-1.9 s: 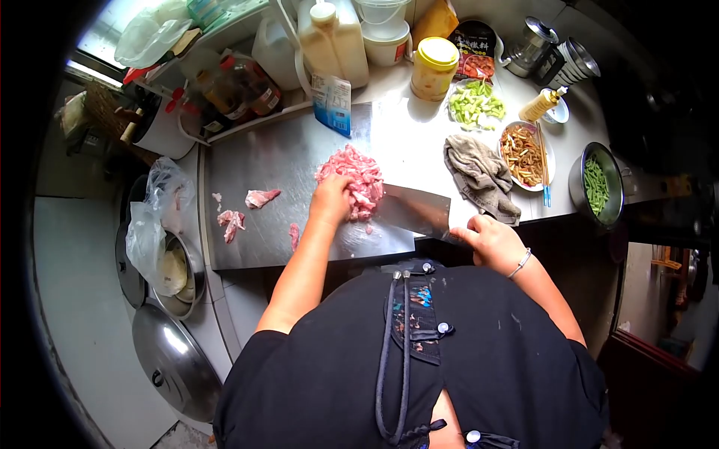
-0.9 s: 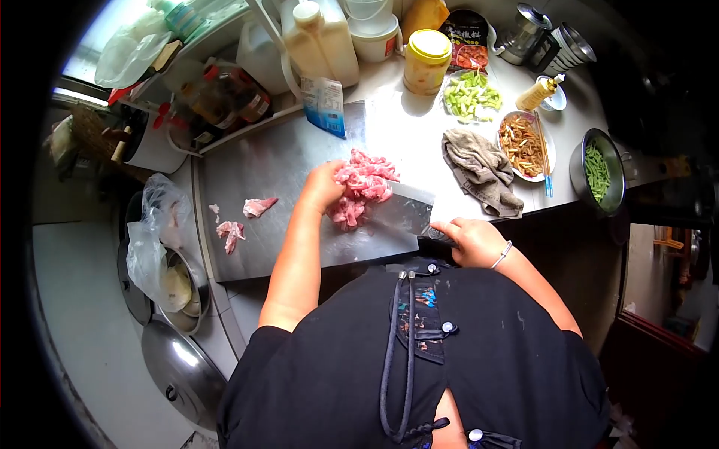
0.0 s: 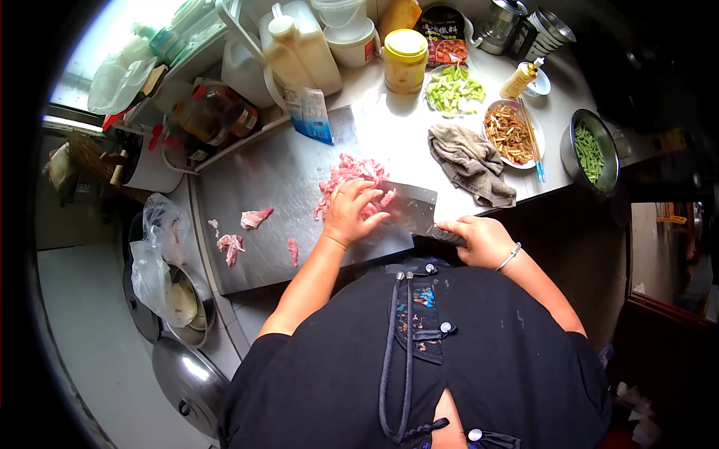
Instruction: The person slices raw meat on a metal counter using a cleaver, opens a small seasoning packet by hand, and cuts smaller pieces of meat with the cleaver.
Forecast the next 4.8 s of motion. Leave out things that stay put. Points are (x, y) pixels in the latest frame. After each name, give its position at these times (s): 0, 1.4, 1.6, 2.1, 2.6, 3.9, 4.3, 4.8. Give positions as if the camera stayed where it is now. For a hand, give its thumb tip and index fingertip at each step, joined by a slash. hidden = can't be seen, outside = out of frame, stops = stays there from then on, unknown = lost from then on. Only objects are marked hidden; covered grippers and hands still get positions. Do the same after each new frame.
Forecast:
steel cleaver: (411, 209) (428, 208) (412, 201) (413, 209) (393, 207) (441, 214) (359, 189) (323, 238)
pile of sliced raw meat: (354, 183) (351, 206) (345, 203) (339, 197) (347, 190) (334, 196) stops
left hand: (382, 213)/(379, 193) (359, 180)/(361, 174) (345, 167)/(347, 161) (344, 215)/(322, 177) (329, 202)/(335, 178) (327, 197)/(325, 194) (294, 250)/(289, 243) (290, 270)/(284, 263)
right hand: (463, 247)/(442, 227) (490, 247)/(471, 227) (477, 239)/(457, 220) (482, 235)/(457, 216) (451, 235)/(427, 220) (478, 240)/(468, 204) (403, 247)/(388, 217) (356, 264)/(350, 246)

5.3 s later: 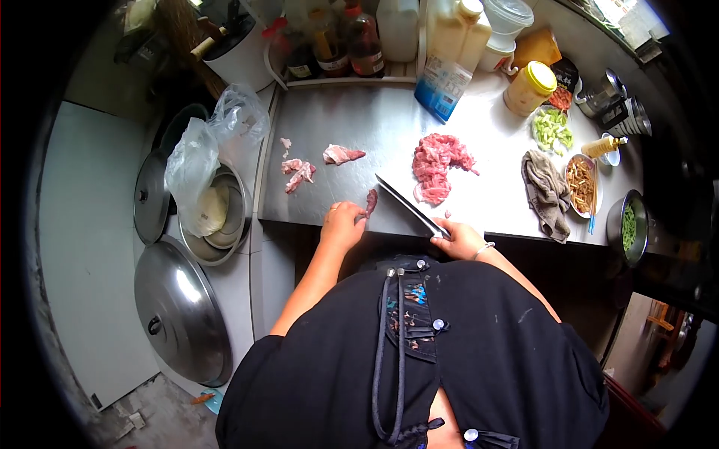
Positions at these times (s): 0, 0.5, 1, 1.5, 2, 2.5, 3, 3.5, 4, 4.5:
steel cleaver: (411, 207) (412, 207) (411, 206) (409, 208) (382, 213) (380, 208) (373, 193) (384, 203) (374, 212) (373, 212)
left hand: (362, 219)/(362, 212) (353, 228)/(354, 220) (350, 231)/(354, 221) (363, 239)/(369, 217) (366, 238)/(374, 207) (365, 231)/(365, 208) (366, 223)/(366, 200) stops
right hand: (433, 240)/(432, 222) (432, 242)/(431, 223) (429, 244)/(429, 224) (423, 245)/(428, 228) (400, 249)/(405, 232) (403, 245)/(403, 231) (397, 231)/(397, 219) (402, 242)/(406, 228) (398, 248)/(399, 233) (397, 247)/(402, 233)

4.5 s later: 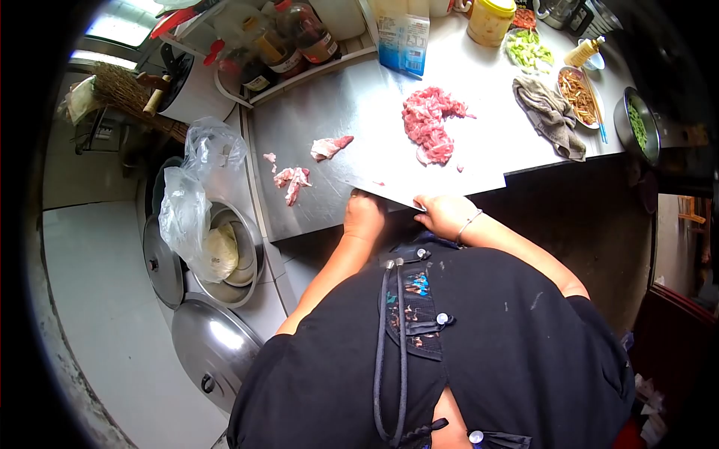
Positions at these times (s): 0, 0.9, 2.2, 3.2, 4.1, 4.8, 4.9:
steel cleaver: (382, 192) (396, 189) (364, 192) (373, 193) (399, 179) (394, 203) (388, 201)
right hand: (420, 219)/(420, 203) (424, 205)/(421, 195) (410, 210)/(405, 206) (419, 213)/(415, 209) (440, 207)/(437, 201) (442, 222)/(439, 219) (436, 221)/(431, 217)

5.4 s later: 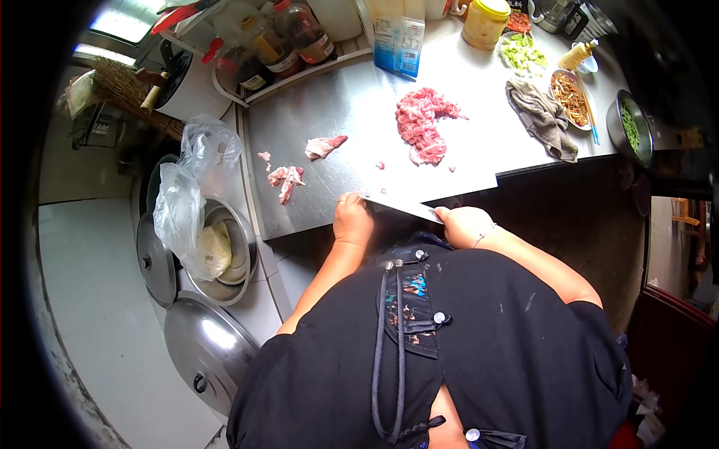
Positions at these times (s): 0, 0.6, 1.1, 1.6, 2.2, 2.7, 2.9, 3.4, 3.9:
steel cleaver: (400, 205) (397, 206) (385, 202) (395, 208) (370, 197) (393, 203) (393, 208) (382, 203) (392, 188)
right hand: (450, 226)/(445, 221) (443, 227)/(436, 221) (433, 222)/(426, 214) (439, 228)/(431, 222) (417, 217)/(410, 211) (434, 222)/(425, 215) (435, 226)/(425, 219) (426, 223)/(418, 218) (434, 213)/(427, 207)

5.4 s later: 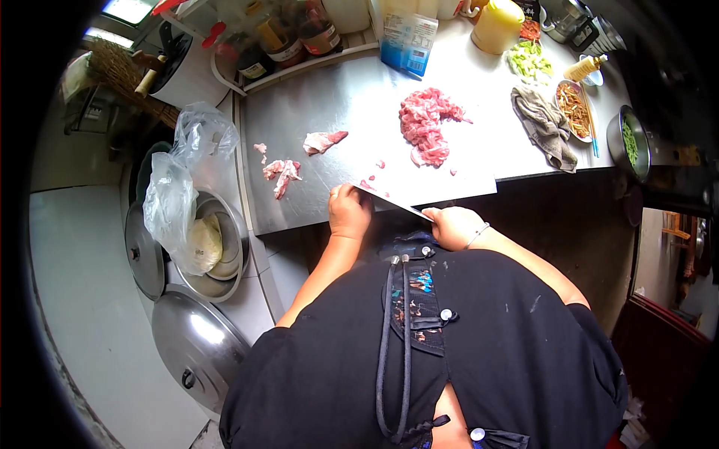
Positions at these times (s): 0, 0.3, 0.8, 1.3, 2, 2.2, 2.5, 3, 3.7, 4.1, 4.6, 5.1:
steel cleaver: (393, 202) (390, 200) (378, 195) (405, 189) (382, 193) (370, 190) (395, 197) (396, 187) stops
small strip of lean raw meat: hidden hidden hidden (365, 190) (359, 190) (357, 190) (355, 190) (350, 183) (342, 186) (358, 182) (362, 185) (364, 182)
left hand: (364, 196)/(361, 191) (363, 196)/(360, 197) (363, 196)/(360, 189) (364, 193)/(363, 194) (364, 196)/(361, 194) (363, 196)/(359, 192) (353, 193)/(351, 190) (347, 192)/(350, 175) (346, 188)/(342, 182) (356, 187)/(357, 177) (360, 189)/(363, 184) (364, 186)/(363, 183)
right hand: (437, 223)/(428, 215) (436, 223)/(426, 216) (426, 219)/(417, 211) (443, 217)/(437, 213) (421, 219)/(413, 210) (416, 217)/(406, 208) (439, 220)/(428, 210) stops

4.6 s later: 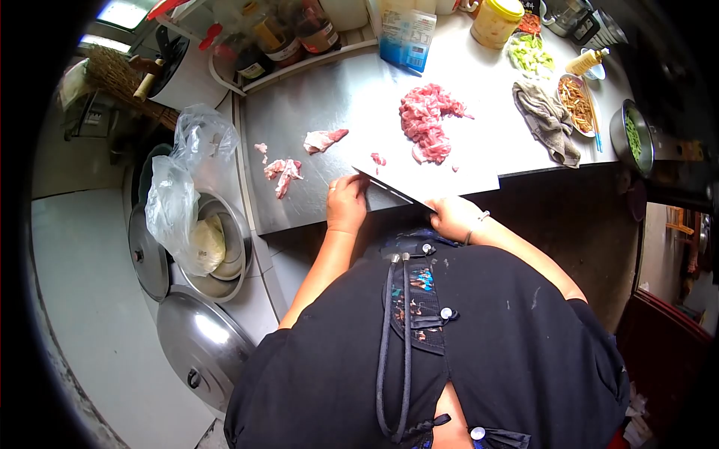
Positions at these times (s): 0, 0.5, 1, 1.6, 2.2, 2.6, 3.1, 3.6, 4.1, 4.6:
steel cleaver: (393, 187) (399, 188) (393, 194) (379, 184) (399, 189) (393, 191) (397, 192) (397, 192) (385, 187) (399, 180)
small strip of lean raw meat: (363, 183) (365, 180) hidden hidden (370, 185) (359, 184) (346, 182) (368, 188) (367, 185) (366, 181)
left hand: (362, 187)/(364, 182) (365, 184)/(365, 181) (365, 187)/(365, 184) (374, 185)/(370, 181) (372, 187)/(369, 185) (370, 188)/(366, 188) (347, 181)/(345, 179) (369, 187)/(367, 186) (368, 188)/(365, 188) (367, 182)/(365, 180)

